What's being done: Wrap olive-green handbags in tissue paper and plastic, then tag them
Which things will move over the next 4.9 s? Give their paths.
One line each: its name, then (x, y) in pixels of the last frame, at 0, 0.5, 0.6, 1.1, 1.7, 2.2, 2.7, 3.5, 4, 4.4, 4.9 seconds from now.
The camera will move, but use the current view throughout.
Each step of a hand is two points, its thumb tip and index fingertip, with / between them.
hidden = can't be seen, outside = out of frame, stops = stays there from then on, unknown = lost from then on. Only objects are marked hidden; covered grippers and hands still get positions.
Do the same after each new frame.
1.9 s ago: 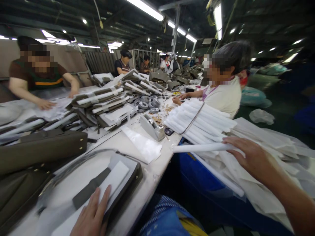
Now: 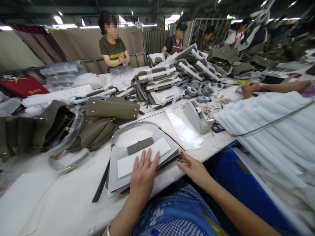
olive-green handbag with tissue and foam pad: (142, 156) (137, 157) (135, 157) (133, 155) (133, 155) (132, 155) (135, 154) (139, 156) (136, 159) stops
white foam roll: (176, 153) (173, 149) (172, 148) hidden hidden hidden hidden hidden hidden hidden hidden
clear plastic strip: (184, 129) (184, 129) (184, 129) (181, 127) (182, 147) (180, 162) (170, 175) (169, 179) (171, 178) (151, 130) (150, 131)
left hand: (154, 166)/(159, 153) (150, 168)/(152, 154) (148, 166)/(151, 153) (143, 165)/(145, 151) (143, 164)/(144, 150) (143, 164)/(144, 149) (144, 164)/(148, 150) (150, 167)/(156, 156) (144, 171)/(154, 160) stops
right hand: (178, 162)/(176, 152) (166, 154)/(167, 145) (167, 152)/(166, 144) (184, 140)/(181, 139) (181, 138)/(178, 138) (171, 163)/(171, 147) (162, 161)/(163, 161) (163, 159)/(156, 152) (146, 132)/(149, 129) (147, 132)/(150, 130) (147, 133)/(147, 129)

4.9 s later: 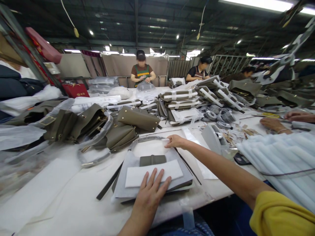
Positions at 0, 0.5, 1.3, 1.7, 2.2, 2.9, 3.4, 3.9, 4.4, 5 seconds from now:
clear plastic strip: (168, 146) (168, 140) (173, 163) (175, 168) (176, 169) (178, 171) (178, 170) (177, 170) (184, 207) (178, 175)
left hand: (157, 187)/(170, 178) (161, 188)/(170, 178) (162, 189)/(170, 176) (161, 188)/(169, 174) (172, 197)/(176, 177) (172, 190)/(178, 178) unknown
right hand: (164, 148)/(165, 143) (162, 137)/(164, 136) (179, 173)/(169, 171) (183, 188)/(175, 183) (185, 190)/(176, 186) (195, 209)/(188, 205) (193, 220)/(188, 209) (190, 203)/(184, 199) (193, 219)/(185, 216) (188, 189)/(181, 188)

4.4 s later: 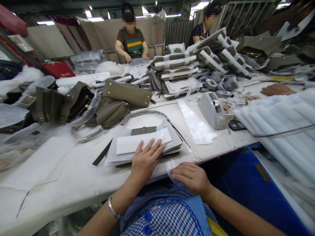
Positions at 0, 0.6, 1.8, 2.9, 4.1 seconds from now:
clear plastic strip: (170, 167) (166, 141) (164, 138) (166, 139) (166, 140)
piece of clear tape: hidden hidden hidden (226, 107) (211, 160)
right hand: (177, 174)/(171, 173) (173, 151)/(167, 151) (165, 143)/(168, 141) (226, 92)/(225, 98) (218, 164)/(212, 163)

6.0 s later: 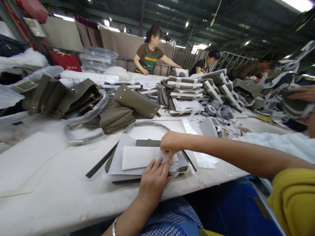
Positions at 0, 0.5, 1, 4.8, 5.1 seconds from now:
olive-green handbag with tissue and foam pad: (148, 156) (149, 155) (150, 157) hidden (152, 143)
clear plastic strip: (172, 163) (172, 157) (174, 160) hidden (171, 130)
clear plastic strip: hidden hidden (200, 143) (194, 149) (182, 182)
right hand: (169, 162)/(168, 154) (166, 137)/(167, 135) (169, 154)/(162, 137) (191, 157)/(184, 156) (185, 183)/(176, 178)

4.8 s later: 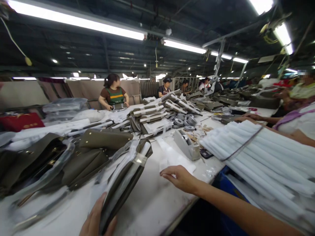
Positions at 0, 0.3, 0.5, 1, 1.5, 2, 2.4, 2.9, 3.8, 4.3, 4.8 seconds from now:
olive-green handbag with tissue and foam pad: hidden (124, 179) (122, 177) (120, 172) (120, 170) (128, 176) (143, 191) (143, 187) (147, 187) (149, 186) (151, 185)
clear plastic strip: hidden (140, 158) (138, 156) (134, 153) (133, 151) (145, 155) (161, 178) (171, 189) hidden hidden (169, 173)
clear plastic strip: (165, 167) (159, 210) (147, 196) (140, 204) (143, 224) (144, 235) outside (129, 172) (124, 172) (132, 191) (136, 188)
right hand: (164, 176)/(160, 178) (161, 210)/(155, 209) (149, 212)/(144, 188) (140, 187)/(136, 187) (133, 196)/(128, 183) (133, 209)/(125, 196) (147, 207)/(137, 204) (128, 173)/(132, 168) (121, 163)/(123, 164) (140, 193)/(130, 200) (146, 204)/(135, 210)

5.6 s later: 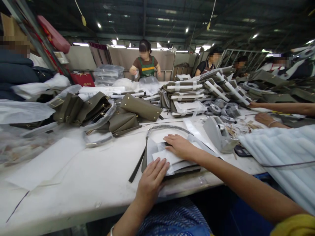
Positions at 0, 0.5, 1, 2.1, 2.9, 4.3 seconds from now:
clear plastic strip: (161, 152) (159, 153) (160, 153) (160, 152) (164, 162) (161, 162)
left hand: (163, 176)/(169, 164) (164, 177)/(167, 163) (165, 179)/(167, 163) (163, 180)/(167, 163) (160, 180)/(167, 169) (159, 180)/(163, 174)
right hand: (165, 148)/(162, 143) (167, 156)/(161, 154) (166, 194)/(160, 192) (173, 200)/(166, 188) (180, 183)/(170, 178) (166, 165)/(163, 167)

